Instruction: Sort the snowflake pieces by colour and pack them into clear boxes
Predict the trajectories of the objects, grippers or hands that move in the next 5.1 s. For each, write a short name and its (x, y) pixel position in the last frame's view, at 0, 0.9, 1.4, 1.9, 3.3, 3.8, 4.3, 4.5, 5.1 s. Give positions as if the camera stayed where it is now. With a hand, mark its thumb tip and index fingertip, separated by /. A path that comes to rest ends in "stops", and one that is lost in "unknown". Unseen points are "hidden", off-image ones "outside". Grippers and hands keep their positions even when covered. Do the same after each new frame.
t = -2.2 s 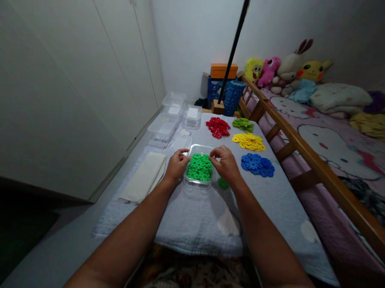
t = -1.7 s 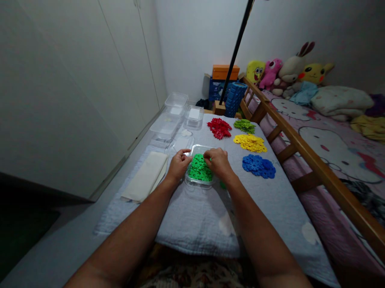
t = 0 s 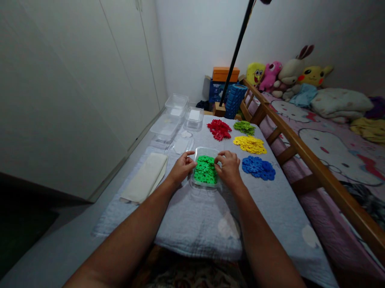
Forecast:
clear lid with white label: (182, 144) (181, 145) (182, 144) (185, 143) (208, 154) (207, 165) stops
left hand: (198, 164)/(195, 155) (185, 160)/(186, 156) (186, 161)/(186, 159) (185, 156)/(187, 158) (193, 168)/(190, 163) (193, 171)/(192, 170) (193, 171)/(192, 167) (192, 171)/(193, 164) (193, 168)/(193, 163)
right hand: (217, 164)/(214, 163) (225, 163)/(223, 164) (224, 164)/(222, 165) (224, 164)/(222, 165) (222, 165)/(222, 155) (222, 173)/(220, 162) (221, 174)/(220, 163) (221, 175)/(221, 162) (220, 172)/(220, 163)

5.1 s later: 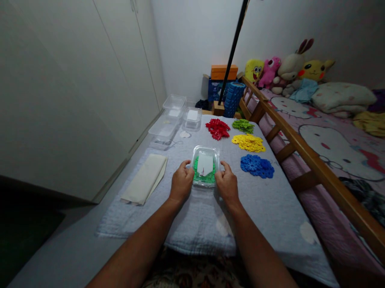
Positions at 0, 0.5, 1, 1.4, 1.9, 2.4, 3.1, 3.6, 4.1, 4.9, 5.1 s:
left hand: (191, 168)/(192, 163) (193, 167)/(192, 162) (193, 167)/(192, 162) (193, 168)/(192, 163) (193, 168)/(192, 163) (191, 166)/(190, 162) (197, 170)/(193, 164) (195, 169)/(194, 162) (200, 152)/(198, 154) stops
right hand: (218, 171)/(219, 162) (216, 169)/(218, 162) (215, 168)/(220, 162) (214, 169)/(217, 164) (214, 169)/(217, 164) (219, 166)/(218, 165) (218, 169)/(220, 165) (218, 167)/(220, 164) (218, 153)/(218, 154) stops

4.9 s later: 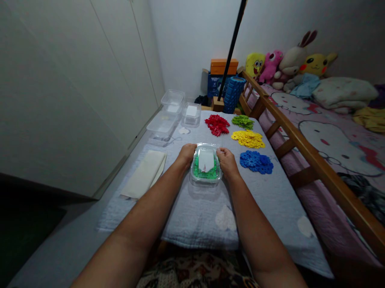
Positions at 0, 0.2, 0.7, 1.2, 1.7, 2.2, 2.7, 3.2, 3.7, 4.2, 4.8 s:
clear box of green snowflake pieces: (206, 166) (206, 166) (206, 166) (206, 165) (206, 166) (206, 165) (206, 165) (206, 165) (206, 165) (206, 165) (222, 173)
clear lid with white label: (206, 162) (206, 162) (206, 162) (206, 161) (206, 161) (206, 161) (206, 161) (206, 161) (206, 161) (207, 161) (223, 169)
left hand: (197, 147)/(198, 151) (197, 147)/(197, 151) (198, 145)/(197, 148) (198, 144)/(198, 149) (199, 144)/(199, 148) (198, 145)/(198, 149) (199, 144)/(197, 149) (199, 144)/(198, 149) (202, 143)/(198, 149) (194, 148)/(192, 151) (214, 176)/(208, 165)

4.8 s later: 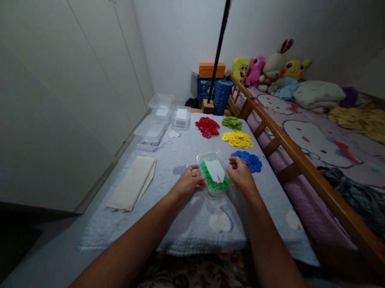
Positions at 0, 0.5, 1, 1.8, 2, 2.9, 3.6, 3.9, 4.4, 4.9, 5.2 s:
clear box of green snowflake pieces: (214, 175) (211, 171) (221, 179) (258, 187) (259, 191) (198, 174) (190, 174) (188, 175) (189, 175) (201, 175) (211, 177)
clear lid with white label: (215, 170) (212, 167) (222, 174) (260, 183) (261, 186) (198, 170) (190, 170) (188, 170) (189, 170) (202, 171) (212, 172)
pile of blue snowflake pieces: (249, 161) (249, 161) (249, 161) (249, 161) (249, 161) (242, 160) (216, 161) (211, 162) (210, 161) (214, 155) (214, 155)
left hand: (206, 178)/(199, 168) (202, 168)/(197, 161) (212, 176)/(207, 167) (250, 189)/(245, 180) (250, 185)/(241, 179) (187, 166)/(181, 162) (179, 165)/(175, 161) (176, 165)/(173, 161) (176, 165)/(174, 161) (189, 167)/(184, 165) (197, 172)/(194, 165)
right hand: (226, 167)/(227, 161) (205, 181)/(213, 165) (216, 191)/(223, 172) (248, 192)/(256, 179) (251, 189)/(257, 177) (241, 154)/(247, 151) (215, 155)/(219, 152) (206, 153)/(207, 148) (210, 155)/(211, 149) (210, 163)/(211, 156) (220, 166)/(220, 159)

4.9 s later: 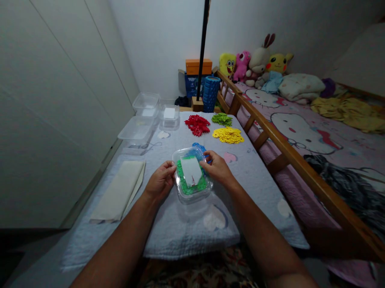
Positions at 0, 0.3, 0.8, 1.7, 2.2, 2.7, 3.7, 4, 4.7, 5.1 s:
clear box of green snowflake pieces: (192, 174) (202, 175) (236, 176) (255, 172) (269, 173) (269, 175) stops
clear lid with white label: (192, 170) (203, 170) (237, 171) (257, 167) (271, 169) (272, 170) (276, 173) stops
pile of blue snowflake pieces: (199, 150) (199, 150) (199, 150) (199, 150) (199, 150) (199, 150) (197, 160) (192, 160) (194, 163) (193, 164)
left hand: (178, 168)/(174, 166) (187, 172)/(184, 165) (223, 175)/(219, 165) (202, 171)/(200, 164) (170, 160)/(168, 156) (171, 161)/(169, 157) (172, 160)/(170, 157) (176, 160)/(175, 157) (183, 164)/(181, 157) (183, 164)/(181, 157)
right hand: (201, 161)/(201, 155) (211, 163)/(211, 156) (244, 164)/(244, 159) (244, 176)/(242, 166) (261, 177)/(258, 167) (262, 177)/(259, 169) (202, 155)/(205, 147) (195, 159)/(198, 149) (225, 150)/(228, 144) (204, 155)/(204, 148)

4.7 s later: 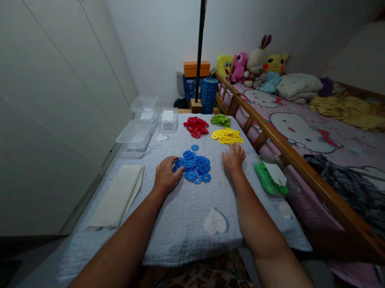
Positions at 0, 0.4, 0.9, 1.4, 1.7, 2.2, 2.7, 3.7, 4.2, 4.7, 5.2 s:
pile of blue snowflake pieces: (193, 166) (193, 167) (194, 168) (198, 168) (199, 167) (195, 167) (195, 167) (196, 170) (202, 172) (192, 171) (192, 171)
empty clear plastic box: (135, 135) (135, 135) (135, 135) (135, 135) (135, 135) (135, 135) (136, 134) (163, 156) (163, 156) (164, 155) (169, 156)
left hand: (182, 167)/(180, 159) (182, 167)/(180, 160) (190, 174)/(185, 159) (199, 180)/(192, 155) (201, 179)/(195, 155) (167, 150)/(166, 143) (141, 145)/(143, 142) (196, 179)/(194, 164) (204, 181)/(200, 161) (156, 155)/(148, 147) (155, 159)/(154, 150)
right hand: (224, 152)/(228, 145) (203, 157)/(204, 150) (191, 154)/(192, 146) (194, 156)/(191, 153) (199, 158)/(195, 154) (202, 156)/(199, 152) (200, 159)/(197, 155) (191, 164)/(187, 157) (198, 161)/(195, 161) (190, 156)/(188, 156) (180, 140)/(181, 141)

